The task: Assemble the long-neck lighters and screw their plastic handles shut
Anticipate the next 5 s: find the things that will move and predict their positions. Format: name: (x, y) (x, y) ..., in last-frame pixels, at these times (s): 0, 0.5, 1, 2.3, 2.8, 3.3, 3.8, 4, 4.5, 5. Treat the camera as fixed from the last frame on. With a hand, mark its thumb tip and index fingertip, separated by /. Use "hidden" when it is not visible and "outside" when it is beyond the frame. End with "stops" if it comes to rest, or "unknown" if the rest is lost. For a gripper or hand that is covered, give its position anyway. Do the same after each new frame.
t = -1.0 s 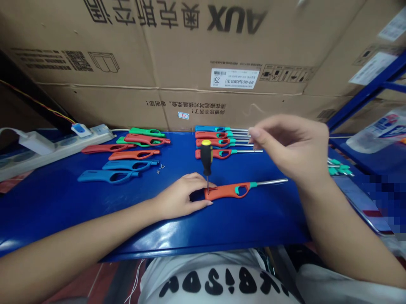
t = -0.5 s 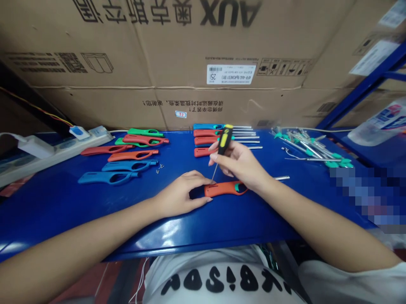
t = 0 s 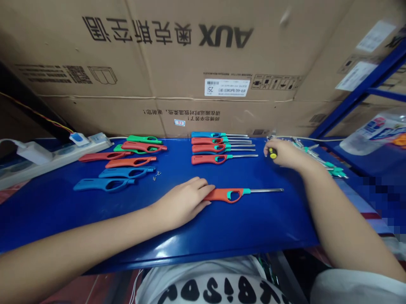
assembled orange long-neck lighter: (230, 195) (219, 157) (219, 155) (215, 157) stops
red plastic handle half: (141, 146) (141, 146) (141, 146) (155, 147) (159, 134) (218, 196) (210, 184) (210, 184) (218, 188) (215, 195)
red plastic handle half: (141, 149) (141, 149) (141, 149) (156, 149) (160, 136) (218, 195) (210, 181) (209, 180) (210, 178) (211, 177)
left hand: (208, 201)/(215, 189) (204, 159)/(205, 156) (202, 158)/(204, 155) (158, 153)/(153, 152) (160, 136)/(152, 140) (213, 204)/(214, 202) (198, 190)/(201, 182) (197, 191)/(201, 181) (197, 186)/(200, 177) (206, 202)/(207, 187)
right hand: (277, 155)/(268, 156) (276, 157)/(267, 158) (271, 153)/(262, 155) (247, 152)/(241, 153) (240, 156)/(233, 156) (218, 202)/(219, 197) (223, 195)/(231, 187) (224, 193)/(231, 186) (229, 177)/(235, 182) (237, 165)/(229, 163)

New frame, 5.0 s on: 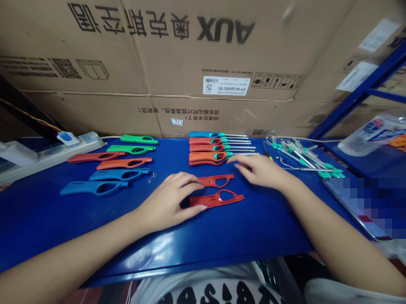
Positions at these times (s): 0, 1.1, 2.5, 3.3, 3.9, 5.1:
red plastic handle half: (214, 200) (205, 195) (192, 191) (193, 190) (195, 190) (194, 193)
red plastic handle half: (210, 182) (192, 174) stops
metal lighter neck with wires and green tip: hidden (308, 137) (225, 179) (224, 181) (227, 188) (227, 192)
left hand: (204, 207)/(206, 190) (191, 201)/(191, 195) (188, 189)/(196, 177) (188, 185)/(195, 176) (190, 185)/(194, 186) (188, 198)/(194, 192)
right hand: (237, 167)/(229, 165) (298, 134)/(301, 136) (221, 184)/(223, 181) (223, 184)/(218, 185) (222, 191)/(219, 192) (216, 196)/(214, 187)

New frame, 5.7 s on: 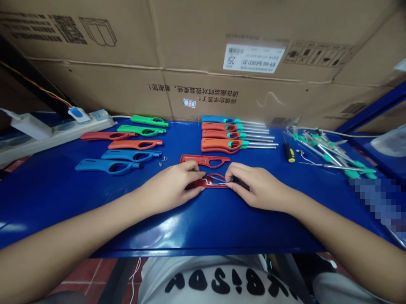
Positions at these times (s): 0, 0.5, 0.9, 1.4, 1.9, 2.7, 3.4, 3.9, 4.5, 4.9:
left hand: (203, 187)/(209, 179) (199, 178)/(205, 179) (200, 178)/(205, 181) (202, 185)/(204, 183) (201, 188)/(210, 175) (207, 188)/(207, 188) (205, 190)/(210, 187) (205, 189)/(211, 186) (204, 186)/(215, 181) (206, 188)/(216, 186)
right hand: (231, 184)/(229, 185) (232, 188)/(226, 187) (237, 185)/(235, 185) (237, 186)/(234, 186) (225, 195)/(210, 181) (226, 193)/(215, 183) (223, 181)/(223, 186) (228, 180)/(225, 179) (235, 181)/(240, 183) (236, 187)/(229, 182)

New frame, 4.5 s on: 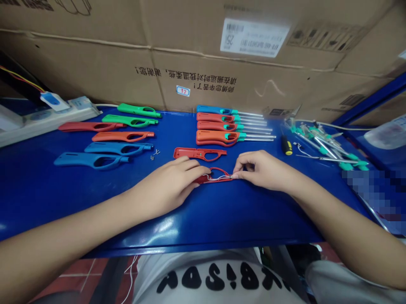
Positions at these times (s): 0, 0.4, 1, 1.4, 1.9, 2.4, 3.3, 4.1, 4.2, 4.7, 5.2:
metal lighter neck with wires and green tip: (242, 173) (242, 177) (241, 175) (239, 176) (232, 176) (230, 177) (260, 166) (238, 172) stops
right hand: (232, 175)/(236, 177) (232, 181)/(226, 176) (228, 175)/(230, 175) (230, 175)/(223, 177) (224, 182)/(224, 178) (223, 182)/(221, 179) (219, 181)/(218, 181) (227, 176)/(223, 175) (225, 175)/(223, 175) (224, 176)/(223, 177) (227, 177)/(228, 177)

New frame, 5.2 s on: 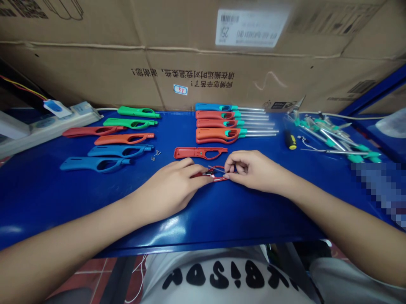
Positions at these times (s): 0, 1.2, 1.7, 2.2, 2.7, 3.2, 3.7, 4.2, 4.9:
metal lighter neck with wires and green tip: (239, 172) (242, 172) (243, 172) (244, 174) (243, 174) (245, 173) (254, 166) stops
small green plastic trigger: hidden hidden hidden hidden hidden hidden hidden (302, 121) (270, 141)
left hand: (201, 184)/(215, 181) (200, 185)/(216, 181) (199, 185)/(215, 181) (199, 187)/(212, 179) (197, 187)/(211, 179) (202, 184)/(210, 176) (200, 183)/(211, 176) (194, 184)/(207, 177) (200, 181)/(211, 170)
right hand: (228, 175)/(229, 175) (231, 174)/(232, 177) (231, 174)/(232, 178) (233, 176)/(234, 181) (232, 176)/(233, 180) (232, 177)/(231, 179) (248, 148)/(235, 143) (300, 121)/(304, 122) (268, 125)/(271, 129)

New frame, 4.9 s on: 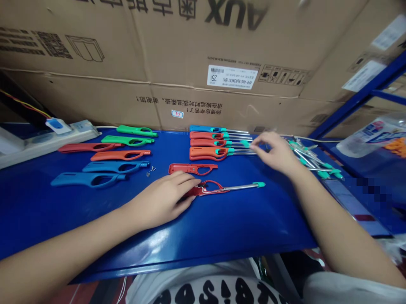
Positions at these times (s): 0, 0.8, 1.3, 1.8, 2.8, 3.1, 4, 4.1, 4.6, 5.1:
metal lighter neck with wires and green tip: (244, 187) (231, 186) (254, 180) (253, 178) (254, 180) (257, 184) (231, 193) (229, 193) hidden hidden
small green plastic trigger: (254, 159) (208, 189) (206, 189) (205, 189) (205, 189) (207, 192) stops
left hand: (193, 196)/(203, 185) (198, 196)/(205, 191) (197, 198)/(204, 190) (197, 198)/(203, 191) (196, 198)/(205, 187) (198, 199)/(210, 188) stops
right hand: (250, 146)/(254, 149) (216, 190)/(217, 192) (216, 190)/(216, 194) (215, 190)/(213, 193) (215, 191)/(213, 193) (213, 194)/(213, 194) (218, 197)/(220, 200) (217, 195)/(221, 197) (217, 193)/(218, 194) (217, 194)/(217, 197)

